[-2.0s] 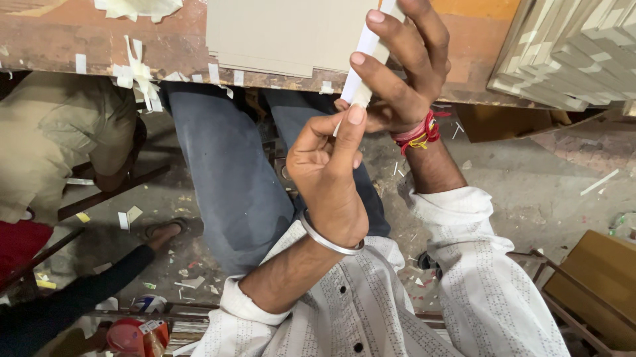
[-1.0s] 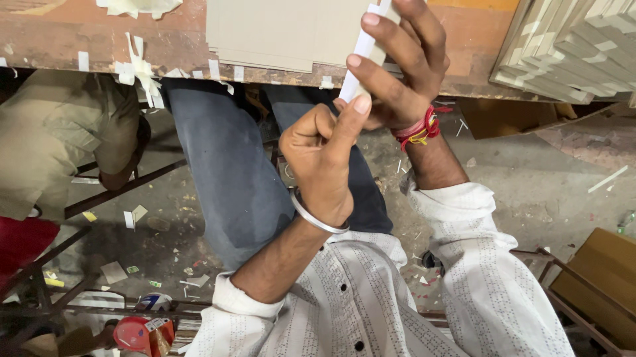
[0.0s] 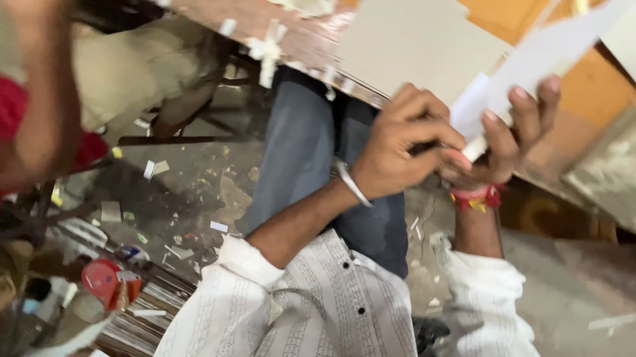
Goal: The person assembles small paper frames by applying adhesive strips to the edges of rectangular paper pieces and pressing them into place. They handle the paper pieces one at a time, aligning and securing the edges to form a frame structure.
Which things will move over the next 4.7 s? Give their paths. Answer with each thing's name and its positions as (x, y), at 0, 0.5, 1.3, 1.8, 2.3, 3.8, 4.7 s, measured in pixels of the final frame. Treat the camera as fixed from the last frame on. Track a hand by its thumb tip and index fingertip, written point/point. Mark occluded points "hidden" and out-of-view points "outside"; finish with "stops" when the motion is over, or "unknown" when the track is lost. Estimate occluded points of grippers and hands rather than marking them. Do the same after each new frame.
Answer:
grey and white card box blank with window: (527, 69) (510, 70) (526, 51) (538, 36) (518, 54) (517, 70) (511, 69)
left hand: (463, 158)/(458, 144) (465, 168)/(448, 149) (475, 159)/(454, 145) (456, 146)/(441, 140) (431, 149)/(422, 113) (460, 132)/(459, 116) outside
right hand: (455, 163)/(484, 111) (452, 146)/(485, 110) (474, 152)/(496, 97) (435, 130)/(481, 97) (440, 146)/(458, 137) (451, 128)/(462, 131) (435, 130)/(461, 120)

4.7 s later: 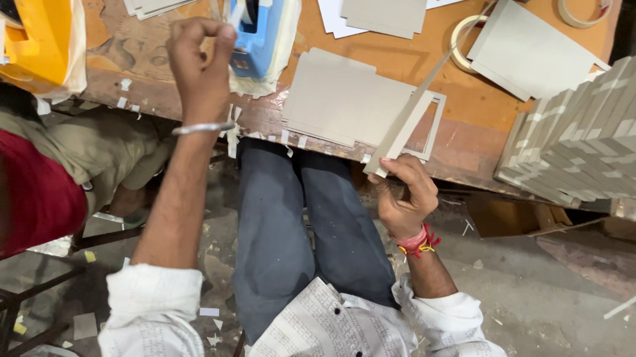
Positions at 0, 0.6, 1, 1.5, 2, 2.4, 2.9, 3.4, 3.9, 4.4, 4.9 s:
grey and white card box blank with window: (405, 119) (403, 126) (399, 128) (396, 130) (401, 127) (408, 122) (416, 125) (414, 132) (402, 131) (416, 135) (384, 151)
small strip of masking tape: hidden hidden hidden (336, 147) (345, 145) (364, 163) (349, 152) (380, 113) (307, 120) (336, 126) (332, 137)
left hand: (232, 35)/(228, 47) (245, 41)/outside (260, 111)/(225, 83) (365, 178)/(338, 149) (374, 175)/(347, 149) (379, 181)/(360, 161) (366, 181)/(345, 149) (400, 160)/(380, 116) (344, 162)/(315, 117) (344, 153)/(332, 123) (344, 157)/(332, 133)
right hand: (371, 172)/(385, 161) (371, 175)/(386, 163) (371, 177)/(379, 164) (365, 177)/(372, 163) (376, 190)/(380, 168) (385, 177)/(389, 169) (372, 177)/(390, 168) (370, 186)/(431, 148) (456, 165)/(511, 145) (467, 128)/(448, 97) (396, 153)/(400, 138)

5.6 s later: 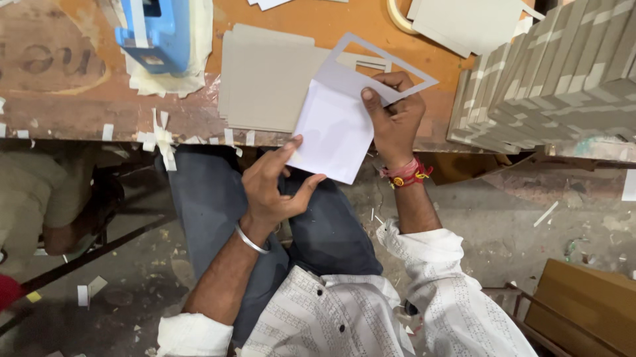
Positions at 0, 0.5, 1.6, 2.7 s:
grey and white card box blank with window: (343, 114) (345, 127) (327, 103) (321, 101)
small strip of masking tape: (294, 143) (302, 151) (265, 130) (253, 125)
left hand: (325, 176)/(290, 145) (325, 173)/(304, 150) (302, 141)/(246, 124) (296, 138)/(237, 121)
right hand: (365, 91)/(373, 86) (354, 104)/(367, 97) (322, 146)/(331, 130) (327, 143)/(327, 137)

